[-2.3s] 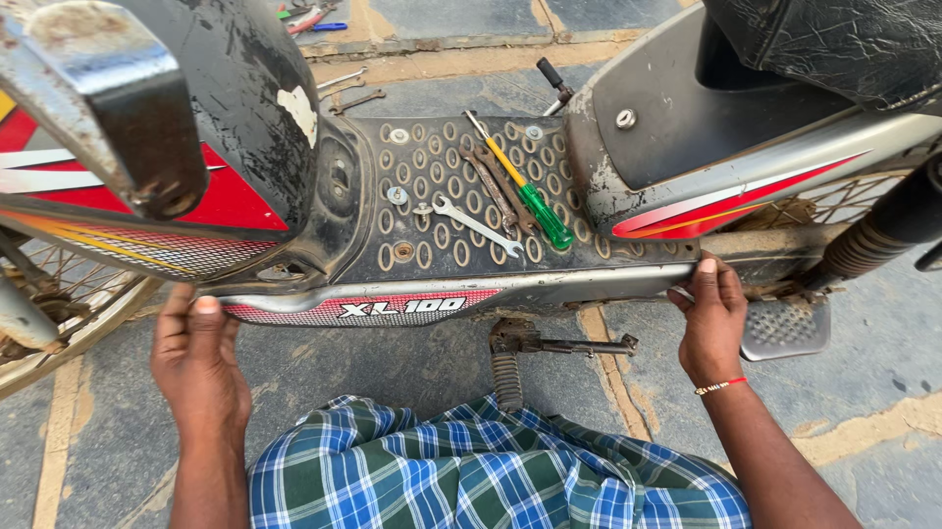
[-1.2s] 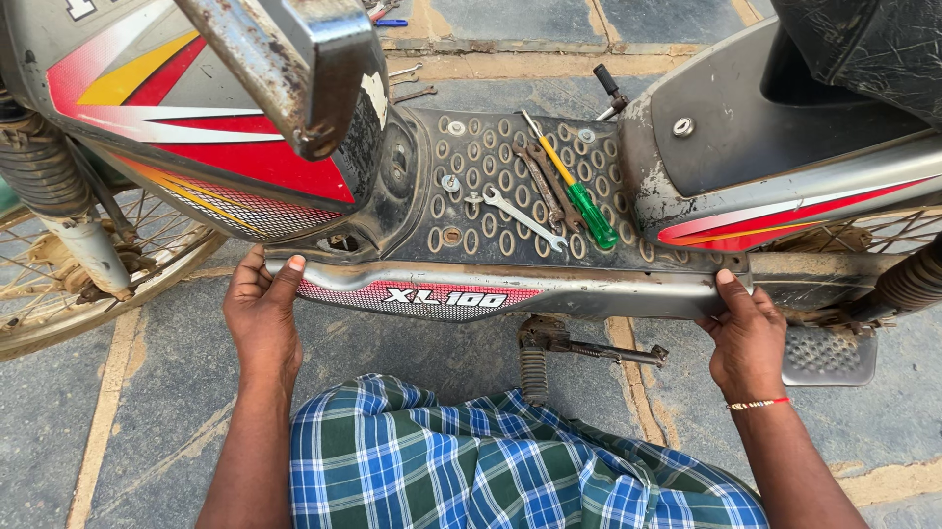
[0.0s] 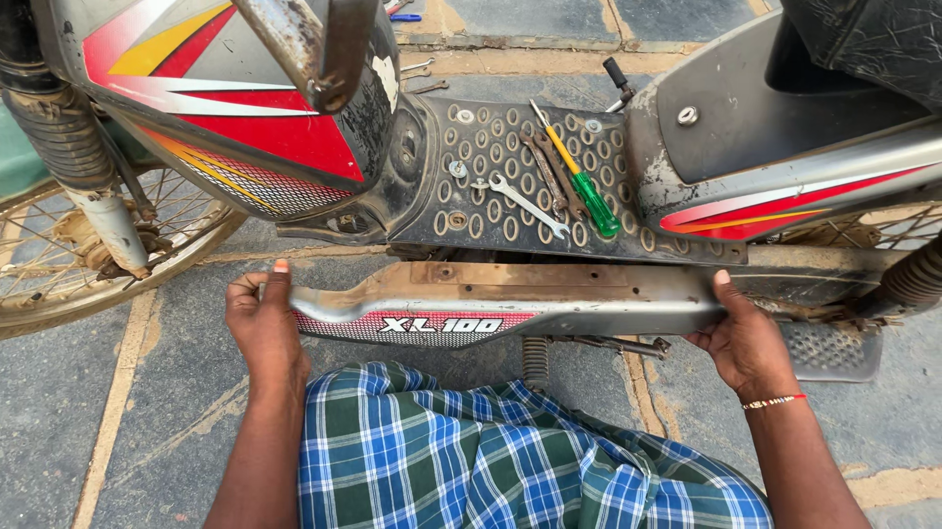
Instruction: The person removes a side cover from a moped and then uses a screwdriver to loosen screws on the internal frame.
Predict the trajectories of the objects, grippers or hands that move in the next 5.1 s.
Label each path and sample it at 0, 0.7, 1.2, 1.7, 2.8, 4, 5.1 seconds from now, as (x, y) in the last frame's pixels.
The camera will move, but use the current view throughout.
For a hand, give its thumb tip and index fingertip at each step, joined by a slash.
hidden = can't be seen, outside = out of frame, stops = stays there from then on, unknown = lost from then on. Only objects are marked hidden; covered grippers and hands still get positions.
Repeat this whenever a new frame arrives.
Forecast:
silver XL 100 side cover: (500, 298) (527, 315) (565, 328) (553, 336) (551, 336) (259, 410) (154, 282)
left hand: (278, 264)/(270, 276) (295, 290)/(278, 303) (306, 313)/(303, 280) (272, 301)/(304, 277) (233, 337)/(275, 294) (43, 456)/(63, 346) (126, 261)/(136, 231)
right hand: (724, 275)/(704, 273) (803, 311)/(746, 304) (886, 352)/(832, 311) (926, 382)/(822, 306) (886, 348)/(777, 311) (592, 282)/(533, 278) (579, 219)/(587, 195)

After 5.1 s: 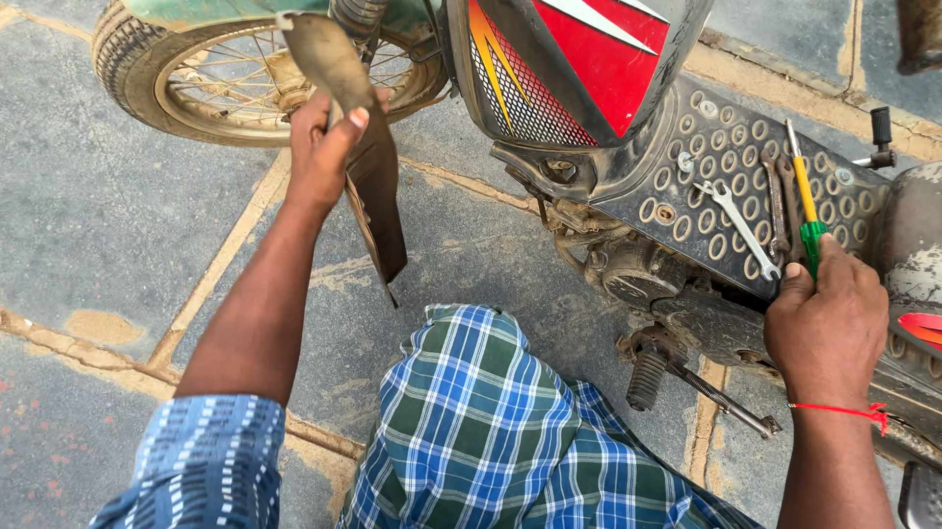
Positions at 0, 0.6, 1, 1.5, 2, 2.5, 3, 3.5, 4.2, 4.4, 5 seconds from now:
silver XL 100 side cover: (365, 147) (371, 150) (365, 149) (351, 141) (394, 149) (409, 149) (410, 139) (488, 227) (627, 250) (634, 258) (709, 303)
green-handled screwdriver with yellow shaft: (810, 213) (815, 211) (835, 192) (745, 219) (724, 228) (714, 234) (620, 263) (664, 268) (721, 315) (708, 314) (764, 304)
left hand: (359, 117)/(369, 91) (372, 92)/(366, 88) (359, 104)/(333, 75) (316, 98)/(319, 94) (363, 121)/(362, 107) (396, 119)/(382, 96) (402, 137)/(377, 101) (451, 219)/(467, 199) (595, 233)/(595, 223) (590, 239)/(586, 228) (658, 283)/(644, 283)
right hand: (801, 272)/(826, 252) (817, 274)/(843, 239) (845, 271)/(868, 225) (754, 267)/(762, 253) (734, 272)/(743, 261) (721, 278)/(723, 266) (642, 299)/(649, 278) (695, 309)/(703, 290) (755, 362)/(758, 347) (749, 363)/(750, 349) (802, 359)/(807, 344)

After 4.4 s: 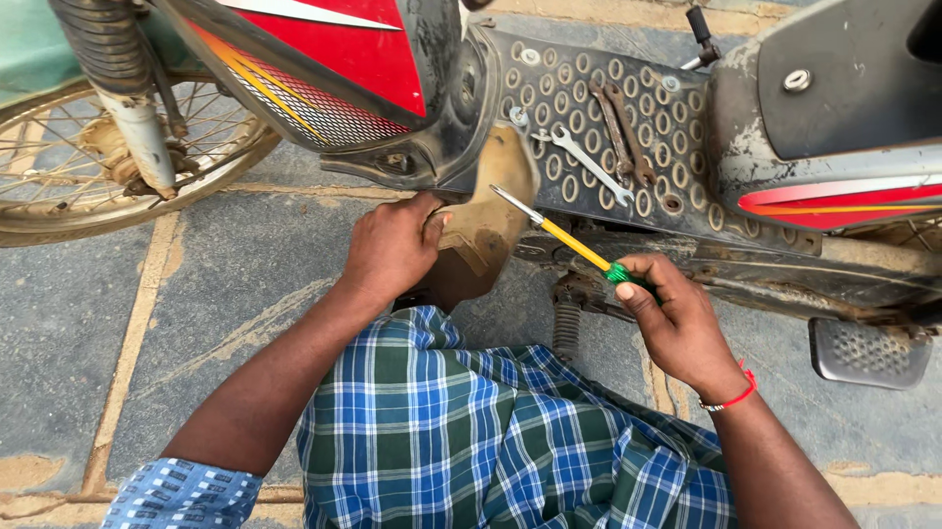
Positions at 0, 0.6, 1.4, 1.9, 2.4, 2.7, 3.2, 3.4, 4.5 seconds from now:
silver XL 100 side cover: (486, 228) (562, 247) (603, 251) stops
green-handled screwdriver with yellow shaft: (584, 253) (630, 226) (615, 241) (619, 282) (533, 220) (552, 238) (554, 238) (560, 245) (586, 275)
left hand: (443, 223)/(438, 213) (517, 243)/(506, 247) (596, 285)/(584, 268) (584, 279)/(594, 265) (510, 185)/(523, 185) (522, 201)/(533, 195) (524, 209)/(534, 200) (534, 216)/(540, 209) (593, 264)/(607, 265)
right hand: (618, 289)/(619, 274) (658, 270)/(661, 253) (657, 274)/(658, 245) (662, 324)/(668, 291) (642, 326)/(640, 290) (621, 322)/(621, 285) (629, 320)/(624, 287) (627, 317)/(626, 286) (588, 329)/(575, 297)

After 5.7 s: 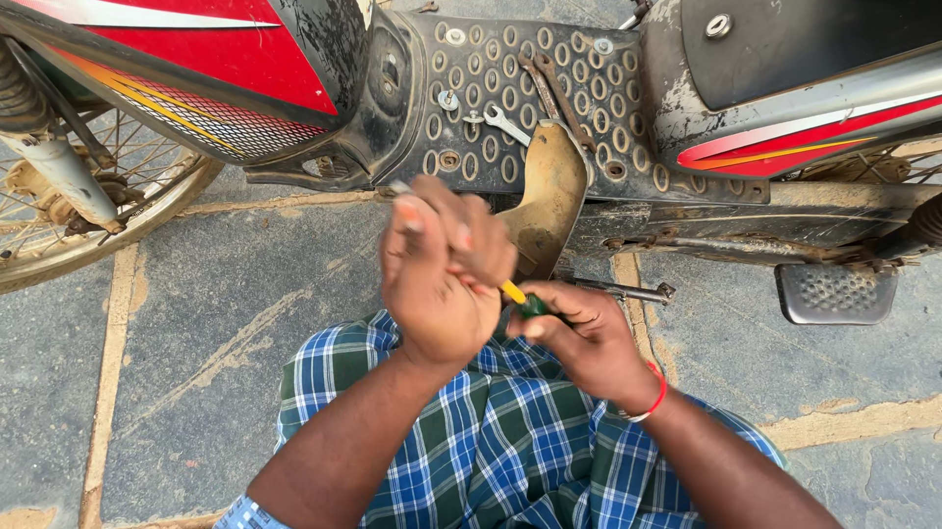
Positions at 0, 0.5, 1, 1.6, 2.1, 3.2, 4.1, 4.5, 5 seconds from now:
silver XL 100 side cover: (542, 220) (542, 220) (529, 241) (296, 251) (279, 231) (275, 232) (337, 225) (421, 220) (458, 217)
green-handled screwdriver with yellow shaft: (503, 284) (535, 293) (629, 213) (494, 301) (410, 298) (393, 296) (422, 291) (445, 290) (444, 289)
left hand: (403, 207)/(455, 247) (466, 192)/(513, 240) (570, 190)/(566, 170) (256, 233)/(249, 222) (225, 221)/(199, 223) (210, 265)/(240, 212) (301, 217)/(352, 213) (407, 197)/(426, 214) (460, 196)/(459, 205)
right hand: (524, 323)/(509, 298) (570, 317)/(526, 340) (662, 261)/(616, 263) (523, 335)/(516, 310) (428, 326)/(427, 308) (419, 325)/(407, 305) (433, 318)/(433, 298) (465, 336)/(459, 303) (455, 319)/(452, 292)

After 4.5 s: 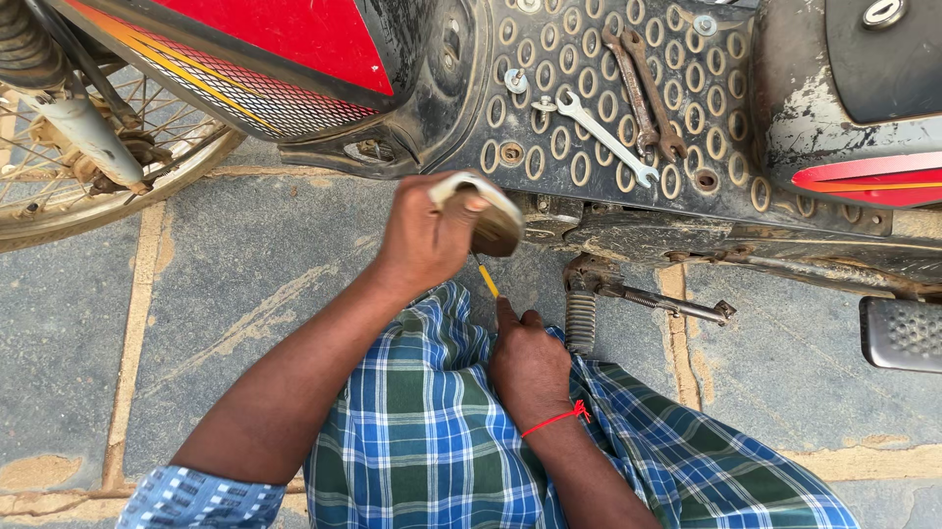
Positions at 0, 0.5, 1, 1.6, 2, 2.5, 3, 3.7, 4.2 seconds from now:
silver XL 100 side cover: (490, 217) (536, 220) (519, 216) (501, 208) (491, 202) (437, 193) (448, 194) stops
green-handled screwdriver with yellow shaft: (490, 284) (489, 281) (484, 278) (473, 282) (459, 295) (448, 300) (443, 274) (465, 268) (471, 261)
left hand: (478, 191)/(489, 206) (544, 197)/(532, 201) (517, 192)/(509, 197) (488, 183)/(482, 193) (477, 178)/(485, 181) (402, 168)/(425, 144) (421, 179)/(443, 163) (428, 176)/(447, 162) (434, 179)/(454, 166)
right hand: (509, 337)/(505, 298) (498, 316)/(496, 285) (496, 312)/(492, 287) (485, 317)/(482, 287) (474, 323)/(469, 303) (458, 328)/(460, 309) (448, 299)/(449, 279) (469, 299)/(475, 277) (488, 299)/(484, 276)

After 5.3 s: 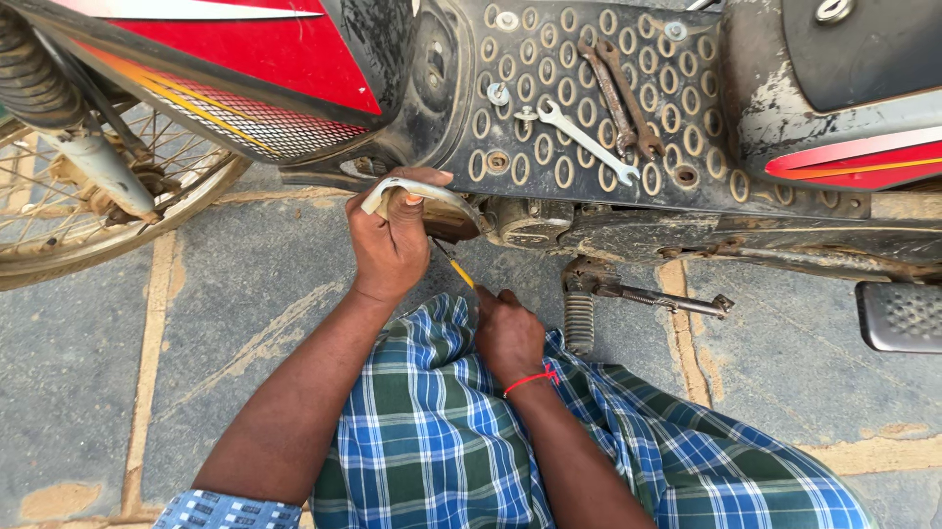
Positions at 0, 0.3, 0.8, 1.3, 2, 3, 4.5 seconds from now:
silver XL 100 side cover: (439, 212) (438, 210) (435, 209) (441, 210) (425, 207) (416, 201) (400, 206)
green-handled screwdriver with yellow shaft: (464, 275) (482, 272) (472, 273) (473, 268) (451, 277) (448, 284) (425, 330)
left hand: (416, 187)/(441, 177) (415, 186)/(442, 176) (415, 186)/(442, 182) (424, 191)/(448, 188) (396, 187)/(424, 179) (388, 198)/(415, 169) (365, 191)/(390, 172)
right hand: (481, 309)/(477, 286) (503, 310)/(497, 285) (498, 315)/(489, 288) (503, 312)/(489, 281) (469, 322)/(467, 291) (444, 315)/(452, 293) (440, 348)/(429, 329)

